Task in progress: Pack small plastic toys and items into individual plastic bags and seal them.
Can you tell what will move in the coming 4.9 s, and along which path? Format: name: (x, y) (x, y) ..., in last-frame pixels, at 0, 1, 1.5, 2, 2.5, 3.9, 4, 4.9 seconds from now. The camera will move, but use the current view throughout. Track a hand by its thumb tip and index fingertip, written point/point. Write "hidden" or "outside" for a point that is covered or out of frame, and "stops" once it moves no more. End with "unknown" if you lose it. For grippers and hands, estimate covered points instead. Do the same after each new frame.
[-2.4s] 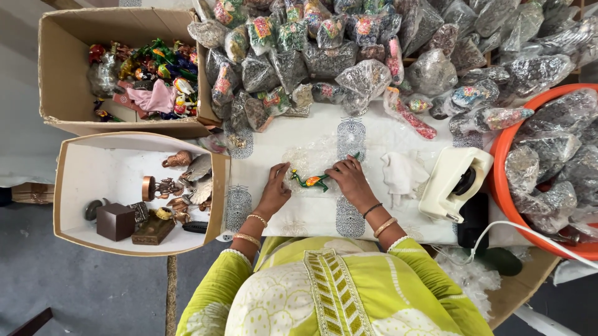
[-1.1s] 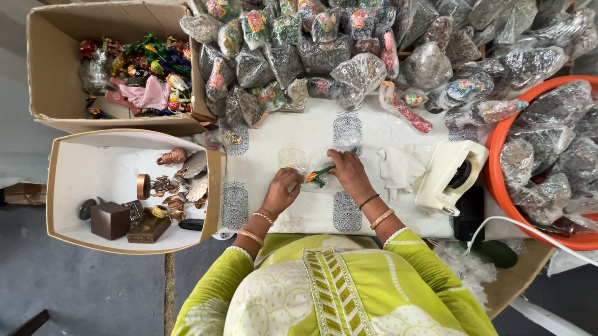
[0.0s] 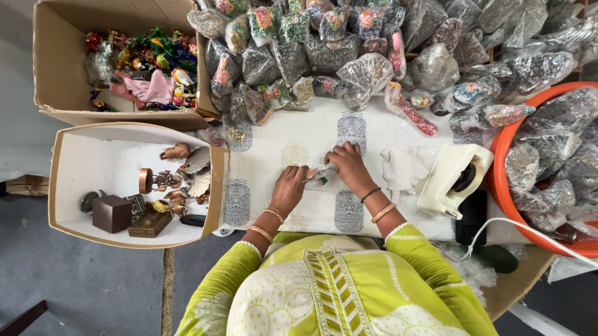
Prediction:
green painted peacock figurine: (318, 174) (326, 172) (330, 173) (331, 173) (326, 175) (327, 173) (327, 174) (322, 175)
clear plastic bag: (320, 174) (332, 175) (347, 175) (349, 175) (336, 175) (332, 175) (333, 175) (325, 176)
left hand: (303, 182)/(307, 170) (302, 184)/(324, 171) (303, 185)/(327, 174) (303, 185)/(326, 175) (306, 185)/(326, 175) (305, 188)/(322, 178) (306, 187)/(322, 178) (300, 187)/(314, 178)
right hand: (337, 167)/(328, 162) (349, 190)/(343, 176) (367, 160)/(359, 151) (380, 172)/(372, 165) (339, 169)/(335, 155) (345, 176)/(348, 165) (346, 175)/(351, 163) (326, 177)/(323, 165)

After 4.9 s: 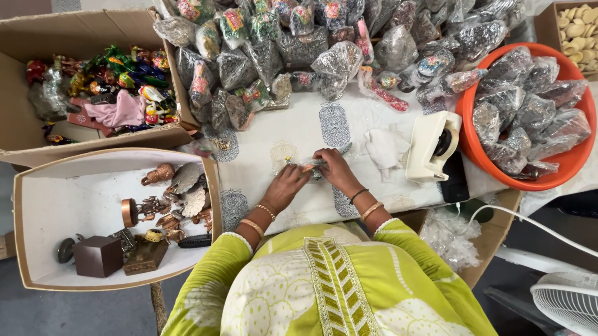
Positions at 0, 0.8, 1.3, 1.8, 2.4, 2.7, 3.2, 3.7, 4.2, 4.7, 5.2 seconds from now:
clear plastic bag: (318, 168) (317, 170) (317, 169) (310, 171) stops
left hand: (296, 183)/(308, 171) (304, 187)/(309, 179) (304, 186)/(309, 180) (301, 198)/(303, 186) (283, 172)/(277, 169) (286, 173)/(286, 173) (291, 175)/(287, 173) (284, 177)/(289, 169) (288, 170)/(295, 165) (297, 165)/(297, 163) (296, 164)/(296, 168)
right hand: (318, 169)/(314, 158) (315, 182)/(316, 164) (316, 175)/(314, 156) (306, 179)/(303, 165) stops

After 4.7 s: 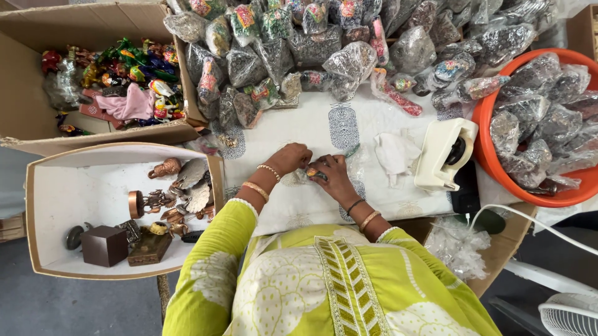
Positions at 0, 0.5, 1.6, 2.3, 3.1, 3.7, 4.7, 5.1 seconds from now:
green painted peacock figurine: (316, 174) (313, 173) (311, 167) (311, 166) (314, 166) (324, 169) (333, 163) (331, 166)
clear plastic bag: (314, 174) (313, 173) (342, 156) (345, 153) (346, 154) (344, 144) (344, 150) (340, 155)
left hand: (304, 164)/(304, 162) (304, 163)/(303, 167) (300, 178)/(302, 169) (300, 172)/(300, 167) (303, 171)/(305, 165) (310, 174)/(309, 171) stops
right hand: (312, 179)/(310, 167) (312, 180)/(313, 166) (302, 174)/(308, 163) (306, 173)/(307, 169) (309, 172)/(312, 161) (324, 180)/(323, 166) (326, 180)/(328, 175) (339, 178)/(336, 165)

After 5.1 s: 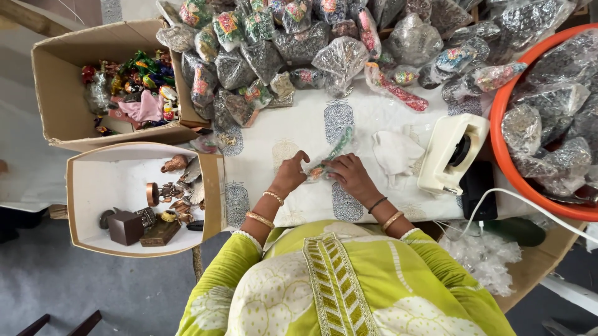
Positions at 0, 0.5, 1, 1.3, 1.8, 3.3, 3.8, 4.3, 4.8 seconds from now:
left hand: (303, 175)/(306, 161) (303, 174)/(310, 164) (302, 174)/(314, 167) (303, 173)/(314, 167) (301, 173)/(314, 167) (312, 178)/(318, 169) (312, 181)/(317, 174) (312, 182)/(314, 171) (312, 177)/(312, 172)
right hand: (329, 178)/(325, 165) (330, 180)/(324, 171) (331, 179)/(326, 172) (327, 181)/(327, 175) (328, 172)/(327, 166) (339, 186)/(336, 181) (336, 188)/(329, 180) (332, 189)/(322, 178) (325, 185)/(320, 180)

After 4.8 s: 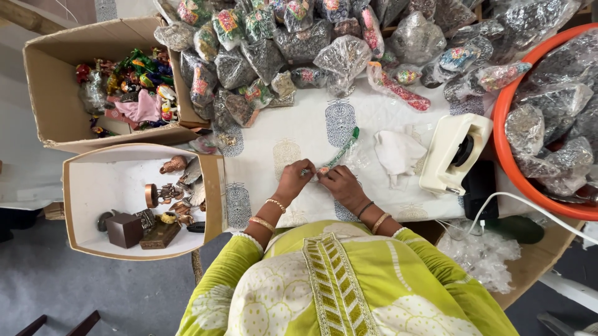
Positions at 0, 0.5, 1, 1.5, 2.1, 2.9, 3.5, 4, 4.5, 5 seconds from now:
green painted peacock figurine: (330, 166) (330, 165) (331, 162) (333, 161) (340, 160) (345, 155) stops
clear plastic bag: (342, 158) (343, 156) (343, 154) (344, 153) (353, 152) (355, 147) (356, 148) (355, 146) stops
left hand: (312, 174)/(312, 169) (315, 178)/(313, 172) (315, 177)/(315, 167) (315, 175)/(315, 167) (327, 173)/(325, 167) (335, 170)/(331, 166) stops
right hand: (325, 183)/(320, 177) (321, 183)/(319, 177) (321, 181)/(319, 173) (340, 176)/(342, 168) (469, 187)/(473, 185) (469, 183)/(474, 184) (455, 193)/(459, 193) (443, 189)/(442, 192) (353, 178)/(357, 176) (340, 169)/(341, 165)

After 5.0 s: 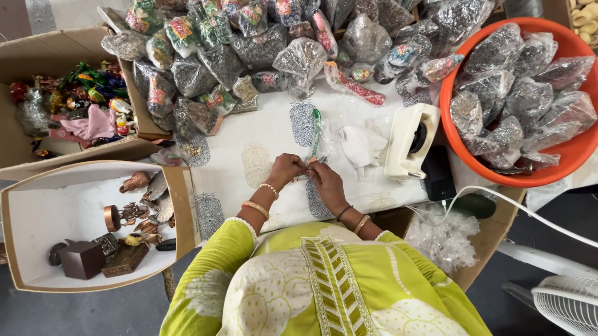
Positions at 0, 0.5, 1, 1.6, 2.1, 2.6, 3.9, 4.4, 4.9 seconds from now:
left hand: (305, 171)/(304, 169) (305, 169)/(304, 169) (305, 174)/(305, 170) (307, 169)/(304, 169) (300, 167)/(295, 166) (296, 163)/(296, 154) (315, 166)/(311, 160) (306, 167)/(304, 162) (296, 169)/(296, 166)
right hand: (310, 172)/(310, 168) (307, 168)/(311, 162) (304, 164)/(315, 161) (311, 173)/(313, 160) (311, 175)/(314, 155) (314, 167)/(311, 153) (318, 157)/(317, 146) (323, 163)/(325, 145) (324, 151)/(321, 143)

